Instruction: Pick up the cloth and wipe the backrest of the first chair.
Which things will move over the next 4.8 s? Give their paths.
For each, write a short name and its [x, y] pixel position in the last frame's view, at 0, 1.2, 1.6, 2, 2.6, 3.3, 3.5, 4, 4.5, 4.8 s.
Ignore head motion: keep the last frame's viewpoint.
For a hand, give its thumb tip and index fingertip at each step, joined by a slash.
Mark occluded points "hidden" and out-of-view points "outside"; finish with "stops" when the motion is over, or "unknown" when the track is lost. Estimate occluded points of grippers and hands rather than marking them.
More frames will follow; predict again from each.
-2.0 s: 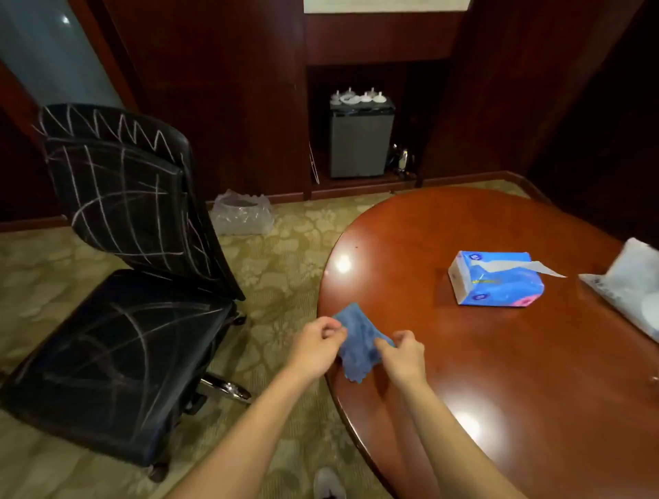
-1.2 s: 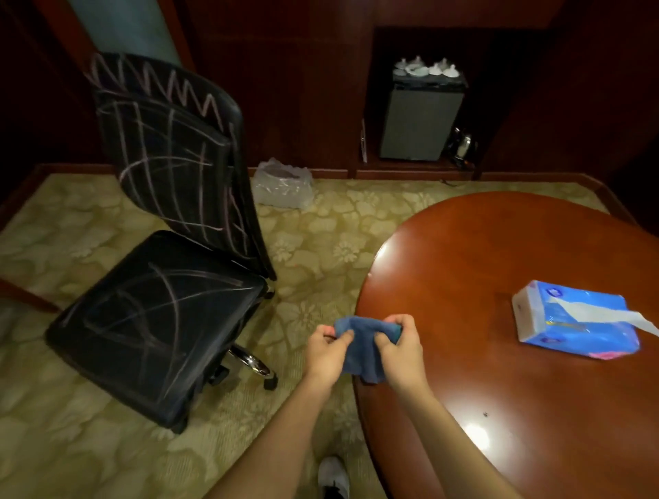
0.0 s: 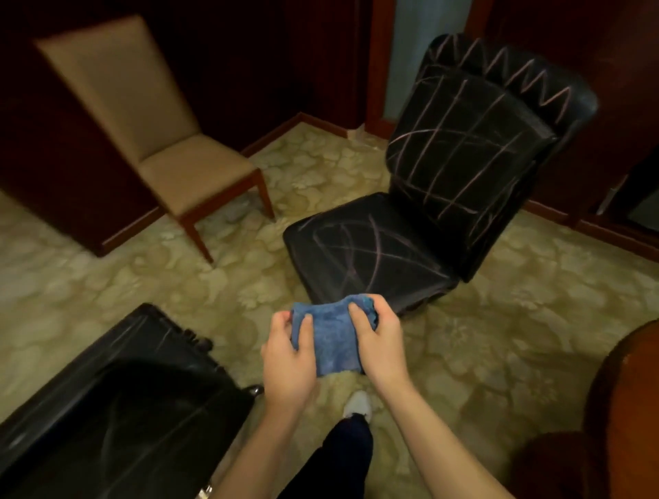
blue cloth: [333, 334] outside outside outside hidden hidden hidden hidden outside outside
left hand: [307, 315]/[306, 321] outside outside outside outside unknown
right hand: [354, 305]/[348, 303] outside outside outside unknown

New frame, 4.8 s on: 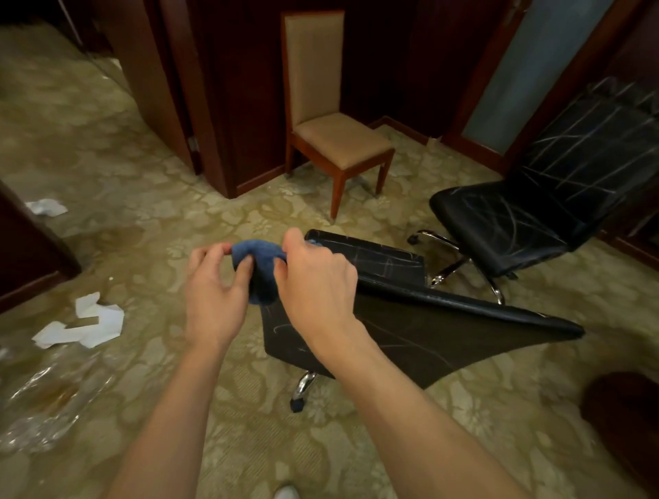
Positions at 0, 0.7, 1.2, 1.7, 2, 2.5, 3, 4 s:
blue cloth: [263, 263] [430, 303] [483, 323] [529, 331] [506, 336] [462, 399] [270, 320] [245, 249]
left hand: [246, 259]/[240, 253] [404, 296]/[396, 287] [461, 314]/[461, 307] [506, 327]/[509, 323] [483, 328]/[483, 325] [444, 367]/[440, 370] [247, 299]/[244, 292] [235, 233]/[236, 241]
right hand: [279, 252]/[288, 247] [456, 308]/[461, 290] [500, 334]/[503, 322] [546, 339]/[553, 326] [524, 344]/[533, 324] [483, 391]/[474, 365] [305, 325]/[311, 322] [257, 254]/[268, 260]

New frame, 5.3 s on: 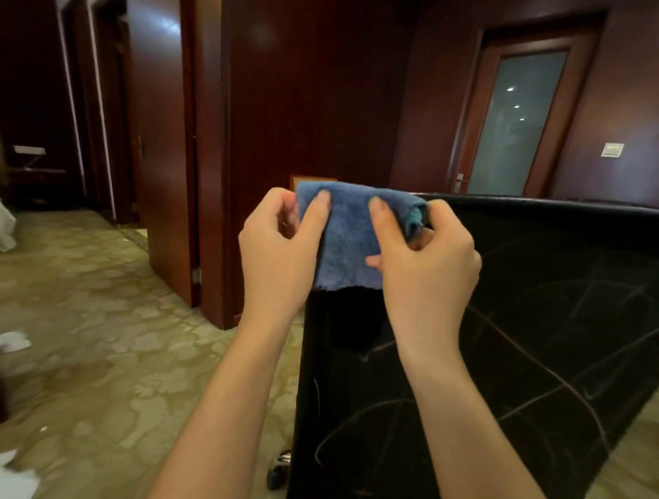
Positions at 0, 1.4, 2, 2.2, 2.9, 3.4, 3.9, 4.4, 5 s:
blue cloth: [350, 231] [329, 346] [307, 419] [316, 397] [306, 429] outside [283, 496] [284, 485] [276, 489]
left hand: [323, 196]/[308, 229] [320, 326]/[302, 337] [301, 403]/[295, 410] [305, 372]/[301, 378] [295, 408]/[289, 422] [286, 485]/outside [262, 484]/[264, 484] [268, 481]/[269, 470] [256, 485]/[259, 481]
right hand: [378, 197]/[391, 223] [340, 337]/[352, 345] [321, 403]/[332, 416] [333, 380]/[341, 391] [327, 416]/[330, 424] [315, 491]/outside outside [287, 494]/[300, 491] [283, 497]/outside

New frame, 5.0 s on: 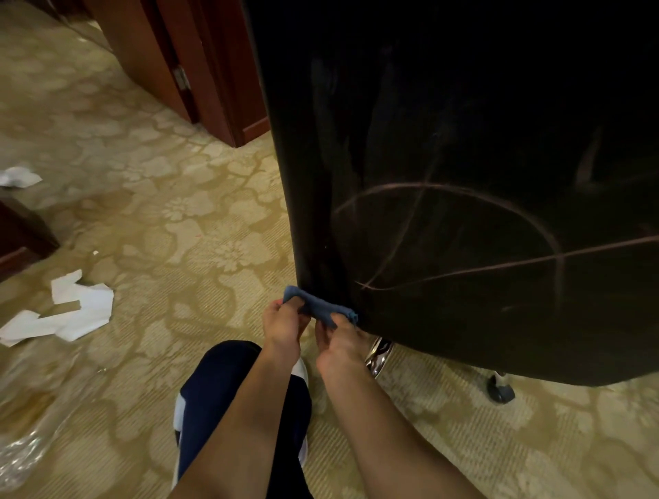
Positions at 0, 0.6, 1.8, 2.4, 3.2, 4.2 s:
blue cloth: [320, 308] [322, 280] [365, 336] [369, 330] [368, 321] [367, 295]
left hand: [299, 304]/[301, 302] [301, 276]/[297, 273] [344, 338]/[341, 333] [342, 328]/[345, 339] [347, 321]/[344, 312] [340, 291]/[313, 264]
right hand: [329, 315]/[339, 314] [334, 287]/[331, 288] [372, 343]/[376, 334] [378, 338]/[380, 326] [386, 333]/[384, 325] [384, 304]/[391, 299]

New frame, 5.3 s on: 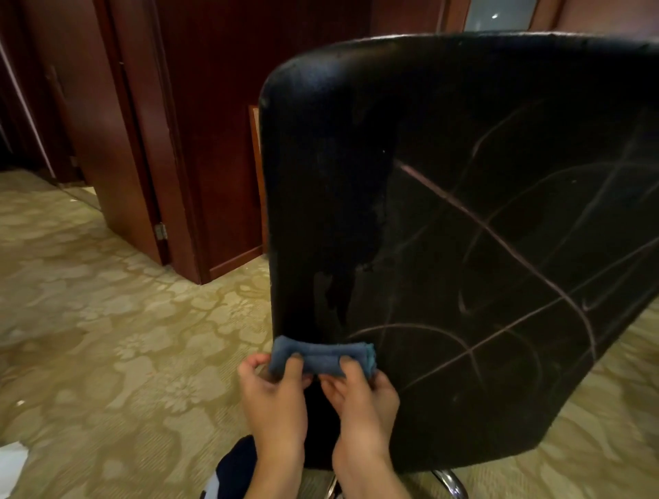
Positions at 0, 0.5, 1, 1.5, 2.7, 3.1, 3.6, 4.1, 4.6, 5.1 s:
blue cloth: [322, 359] [323, 369] [327, 332] [357, 233] [401, 117] [436, 122] [431, 192] [412, 222] [408, 221] [373, 364]
left hand: [291, 352]/[274, 351] [297, 364]/[276, 366] [305, 332]/[290, 327] [328, 224]/[311, 228] [348, 93]/[327, 100] [387, 113]/[371, 112] [410, 173]/[377, 177] [383, 208]/[380, 203] [376, 200]/[366, 203] [353, 356]/[343, 355]
right hand: [343, 358]/[351, 353] [342, 368]/[351, 360] [348, 330]/[358, 320] [384, 224]/[397, 221] [447, 99]/[450, 103] [474, 108]/[482, 116] [459, 176]/[471, 174] [427, 217]/[442, 209] [429, 210]/[447, 209] [389, 357]/[396, 362]

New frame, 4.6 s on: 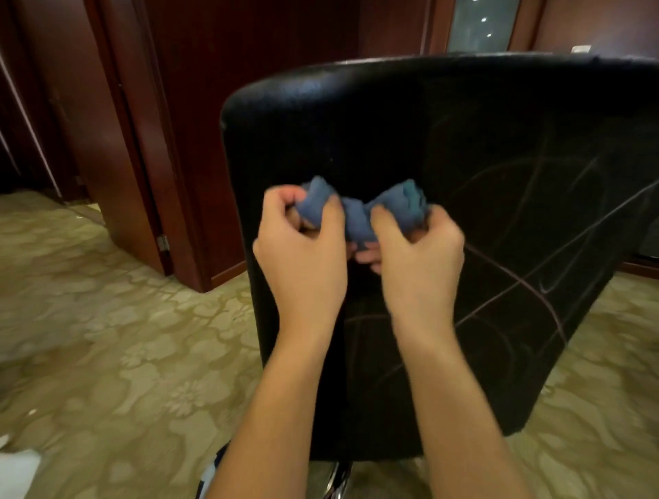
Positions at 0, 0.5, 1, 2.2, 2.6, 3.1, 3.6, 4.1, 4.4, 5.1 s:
blue cloth: [358, 216] [350, 351] [357, 301] [334, 436] [340, 458] [313, 381] [321, 432] [343, 452] [364, 425] [347, 426]
left hand: [331, 199]/[319, 202] [330, 345]/[321, 344] [334, 295]/[324, 295] [315, 435]/[311, 435] [319, 458]/[314, 457] [287, 370]/[280, 369] [295, 427]/[291, 424] [325, 453]/[321, 457] [340, 419]/[334, 415] [327, 414]/[317, 410]
right hand: [377, 206]/[391, 204] [364, 345]/[371, 349] [378, 294]/[385, 291] [349, 433]/[354, 430] [348, 459]/[354, 457] [333, 376]/[336, 373] [338, 427]/[343, 429] [357, 449]/[362, 454] [385, 422]/[387, 423] [365, 426]/[368, 427]

